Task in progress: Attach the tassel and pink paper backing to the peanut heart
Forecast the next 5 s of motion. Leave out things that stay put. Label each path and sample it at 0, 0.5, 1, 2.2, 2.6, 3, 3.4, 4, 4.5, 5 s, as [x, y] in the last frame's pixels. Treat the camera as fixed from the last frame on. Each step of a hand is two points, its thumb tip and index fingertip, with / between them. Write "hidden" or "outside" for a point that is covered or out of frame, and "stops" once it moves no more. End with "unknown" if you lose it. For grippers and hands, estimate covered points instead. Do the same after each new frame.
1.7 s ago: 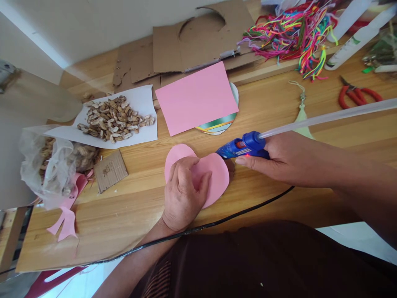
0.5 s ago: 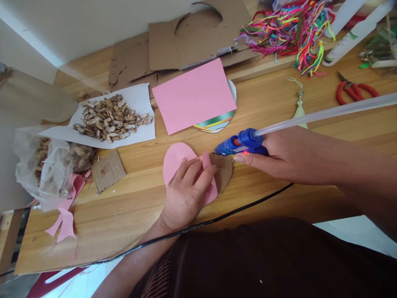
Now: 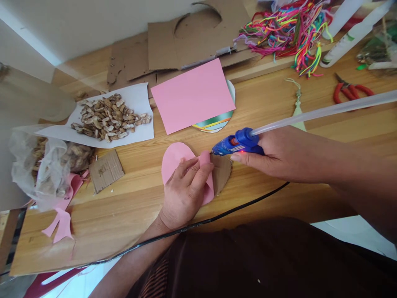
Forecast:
blue hot glue gun: [241, 142] [241, 142] [250, 142] [257, 144] [259, 144] [265, 147] [268, 150] [269, 151] [270, 157] [270, 158]
left hand: [198, 176]/[211, 165] [195, 176]/[210, 164] [199, 175]/[215, 160] [203, 174]/[217, 158] [202, 174]/[218, 158] [202, 175]/[219, 154] [203, 174]/[220, 154] [205, 176]/[224, 156] [205, 174]/[223, 155] [228, 188]/[216, 158]
right hand: [235, 153]/[251, 161] [236, 153]/[250, 160] [245, 152]/[266, 160] [251, 155]/[272, 163] [253, 157]/[272, 164] [256, 158]/[277, 167] [259, 162]/[276, 169] [257, 164]/[272, 170] [258, 169]/[274, 176] [259, 172]/[278, 179]

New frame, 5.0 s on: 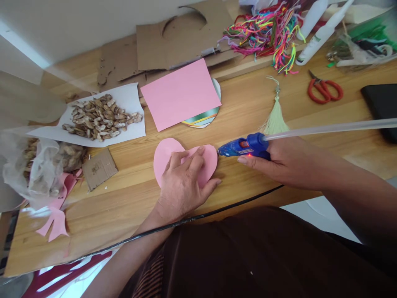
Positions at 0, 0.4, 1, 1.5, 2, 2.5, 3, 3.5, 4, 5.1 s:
blue hot glue gun: [249, 147] [251, 148] [250, 147] [249, 146] [251, 149] [253, 154] [254, 159] [253, 161] [254, 163] [249, 173]
left hand: [215, 178]/[204, 151] [208, 171]/[206, 153] [208, 169]/[211, 148] [208, 171]/[213, 149] [208, 171]/[213, 149] [206, 174]/[214, 150] [205, 177]/[214, 153] [203, 179]/[216, 154] [203, 180]/[217, 157] [202, 179]/[218, 161]
right hand: [240, 159]/[258, 165] [242, 159]/[256, 166] [242, 158]/[255, 165] [242, 156]/[253, 163] [242, 160]/[252, 165] [244, 166]/[260, 172] [244, 170]/[255, 176] [244, 173]/[252, 177] [244, 174]/[254, 179] [240, 187]/[258, 194]

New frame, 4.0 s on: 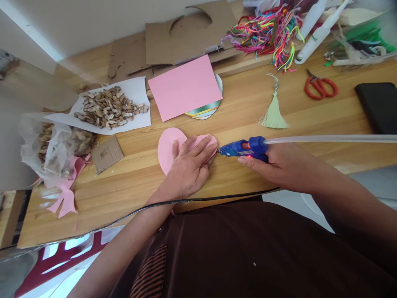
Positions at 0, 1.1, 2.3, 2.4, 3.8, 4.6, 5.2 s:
blue hot glue gun: [250, 149] [245, 158] [245, 162] [244, 162] [240, 171] [242, 170] [268, 166]
left hand: [203, 165]/[217, 145] [202, 164]/[218, 149] [200, 169]/[218, 157] [199, 169]/[218, 157] [196, 172]/[217, 159] [194, 173]/[217, 161] [201, 166]/[216, 160]
right hand: [241, 158]/[250, 165] [236, 169]/[253, 178] [233, 174]/[261, 187] [233, 174]/[261, 188] [226, 182]/[253, 195] [229, 181]/[251, 192] [252, 175]/[265, 190]

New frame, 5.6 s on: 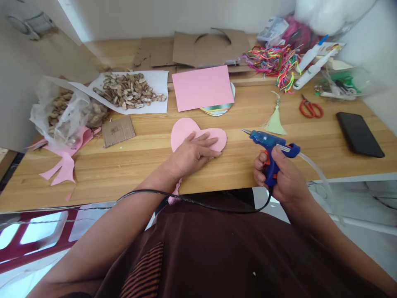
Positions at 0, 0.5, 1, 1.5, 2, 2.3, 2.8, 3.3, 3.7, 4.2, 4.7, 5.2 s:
blue hot glue gun: [274, 147] [280, 150] [279, 153] [280, 152] [265, 136] [229, 118] [253, 140] [247, 148] [247, 141] [234, 119] [250, 142] [243, 145]
pink paper and cardboard heart with tassel: [197, 141] [197, 141] [197, 141] [198, 140] [200, 143] [196, 145] [199, 142] [197, 144] [195, 143] [187, 144] stops
left hand: [211, 155]/[221, 153] [212, 157]/[217, 158] [209, 155]/[218, 152] [224, 149]/[230, 143] [195, 134]/[198, 123] [196, 135]/[195, 122] [187, 133]/[178, 117] [126, 272]/[151, 263] [163, 138]/[161, 129] [160, 169]/[163, 156] [176, 159]/[183, 155] [178, 163]/[186, 155]
right hand: [274, 146]/[262, 160] [282, 144]/[267, 156] [279, 148]/[266, 158] [280, 148]/[266, 157] [268, 123]/[255, 137] [231, 107]/[223, 119] [251, 126]/[244, 135] [248, 136]/[237, 147] [246, 128]/[236, 140] [232, 104]/[224, 120] [243, 135]/[237, 148] [234, 142]/[228, 150]

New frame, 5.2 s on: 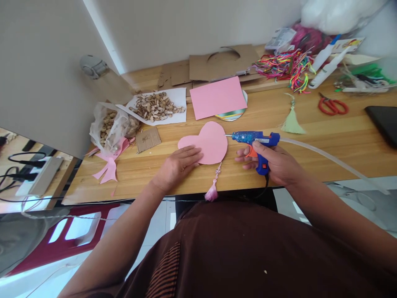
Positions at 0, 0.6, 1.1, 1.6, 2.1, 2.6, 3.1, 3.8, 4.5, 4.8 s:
blue hot glue gun: [259, 144] [274, 146] [259, 158] [260, 155] [263, 142] [258, 150] [240, 161] [222, 155] [226, 155] [232, 146]
left hand: [199, 164]/[205, 156] [197, 160]/[195, 160] [177, 145]/[175, 148] [176, 157]/[175, 160] [178, 159]/[184, 160] [199, 161]/[202, 161] [195, 154]/[199, 156] [189, 150]/[195, 152] [178, 152]/[183, 139] [181, 149]/[184, 139]
right hand: [250, 141]/[245, 149] [259, 151]/[259, 160] [247, 167]/[252, 177] [247, 166]/[251, 173] [251, 149]/[250, 156] [247, 160]/[245, 164] [231, 173]/[242, 180] [216, 166]/[236, 174] [220, 169]/[234, 177] [226, 153]/[225, 163]

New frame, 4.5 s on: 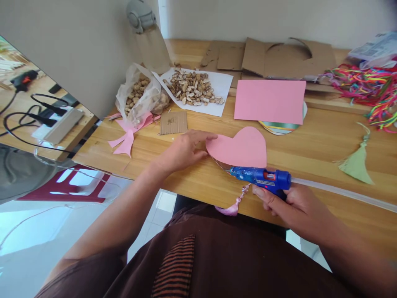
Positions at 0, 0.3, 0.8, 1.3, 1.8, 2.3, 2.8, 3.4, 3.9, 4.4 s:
blue hot glue gun: [267, 179] [285, 173] [279, 162] [280, 164] [269, 174] [245, 157] [243, 157] stops
left hand: [205, 150]/[217, 138] [210, 149]/[218, 139] [211, 145]/[215, 146] stops
right hand: [255, 194]/[266, 207] [273, 180]/[262, 188] [270, 166]/[258, 169] [272, 169]/[261, 172] [254, 188]/[259, 200] [235, 168]/[240, 176] [233, 167]/[239, 175] [230, 165]/[234, 162] [231, 167]/[234, 166] [232, 167]/[235, 167]

